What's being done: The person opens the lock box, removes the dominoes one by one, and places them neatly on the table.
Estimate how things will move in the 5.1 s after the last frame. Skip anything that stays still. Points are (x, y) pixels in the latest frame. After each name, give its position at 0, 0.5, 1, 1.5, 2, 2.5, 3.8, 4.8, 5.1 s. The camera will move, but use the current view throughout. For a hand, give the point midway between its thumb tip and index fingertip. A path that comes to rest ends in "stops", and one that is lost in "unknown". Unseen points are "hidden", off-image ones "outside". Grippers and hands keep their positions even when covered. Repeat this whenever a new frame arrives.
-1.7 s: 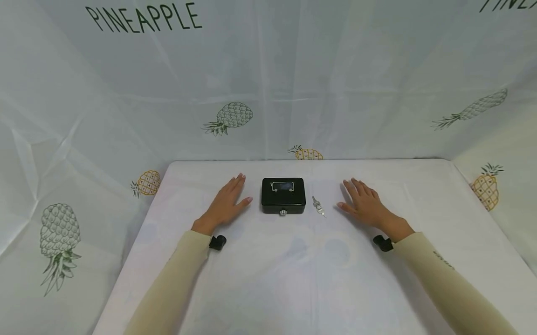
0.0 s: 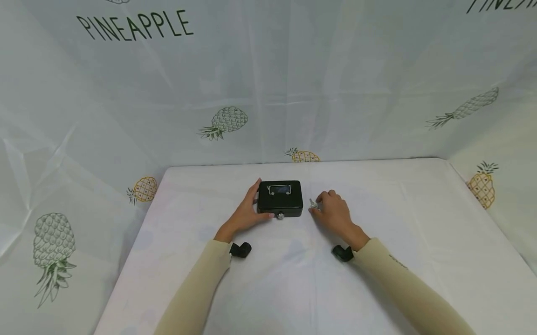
silver keys on a ring: (315, 205) (313, 204) (311, 207) (308, 214) (297, 218) (289, 218) (284, 213) (283, 216) (284, 217)
right hand: (318, 209) (319, 209) (317, 213) (315, 219) (302, 225) (296, 223) (290, 221) stops

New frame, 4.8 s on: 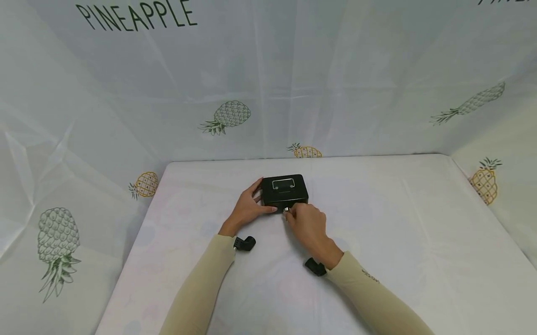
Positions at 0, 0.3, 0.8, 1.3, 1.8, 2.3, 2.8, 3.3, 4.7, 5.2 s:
right hand: (288, 219) (290, 219) (294, 218) (293, 221) (301, 209) (301, 195) (298, 196) (298, 197) (299, 191) (299, 189)

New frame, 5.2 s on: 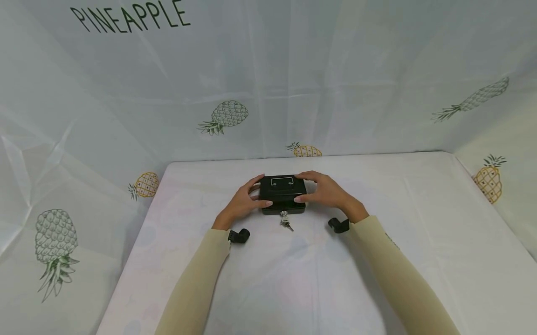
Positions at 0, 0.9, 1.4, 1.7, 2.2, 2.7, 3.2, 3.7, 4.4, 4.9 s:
left hand: (268, 189) (265, 183) (265, 180) (264, 177) (260, 175) (260, 177) (261, 177) (262, 178) (266, 192) (266, 197)
right hand: (298, 188) (298, 179) (301, 176) (302, 176) (306, 172) (304, 171) (305, 170) (303, 170) (304, 177) (289, 194)

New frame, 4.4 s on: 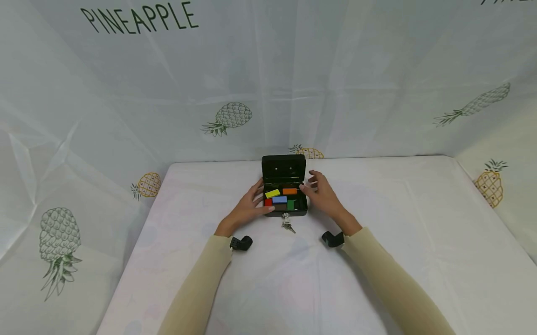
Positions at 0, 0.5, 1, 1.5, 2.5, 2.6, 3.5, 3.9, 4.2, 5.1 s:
light blue domino: (279, 199) (279, 199) (279, 199) (279, 200) (279, 199) (280, 199) (306, 188) (319, 185) (325, 184) (327, 186)
right hand: (307, 179) (292, 195) (286, 199) (286, 201) (282, 200) (284, 199) (312, 191) (326, 187) (332, 186) (335, 187)

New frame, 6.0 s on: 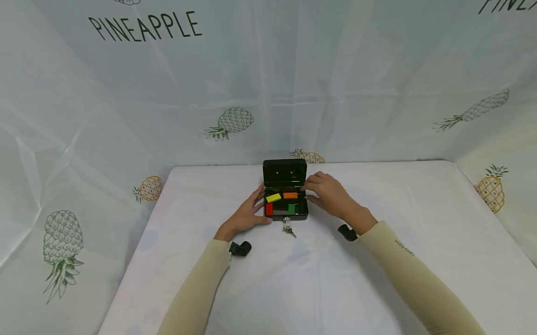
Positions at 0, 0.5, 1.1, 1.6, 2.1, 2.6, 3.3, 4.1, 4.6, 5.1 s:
green domino: (291, 208) (291, 208) (292, 209) (292, 208) (293, 209) (293, 210) (305, 195) (329, 197) stops
right hand: (307, 196) (294, 207) (293, 209) (292, 211) (294, 212) (295, 212) (310, 198) (336, 200) stops

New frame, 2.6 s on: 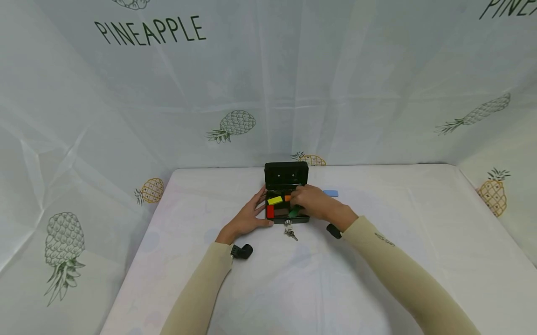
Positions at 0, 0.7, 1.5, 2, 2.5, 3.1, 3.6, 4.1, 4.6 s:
green domino: (294, 212) (307, 198) (331, 199) stops
right hand: (297, 214) (312, 201) (338, 203) (338, 205) (337, 205) (313, 204) (287, 211) stops

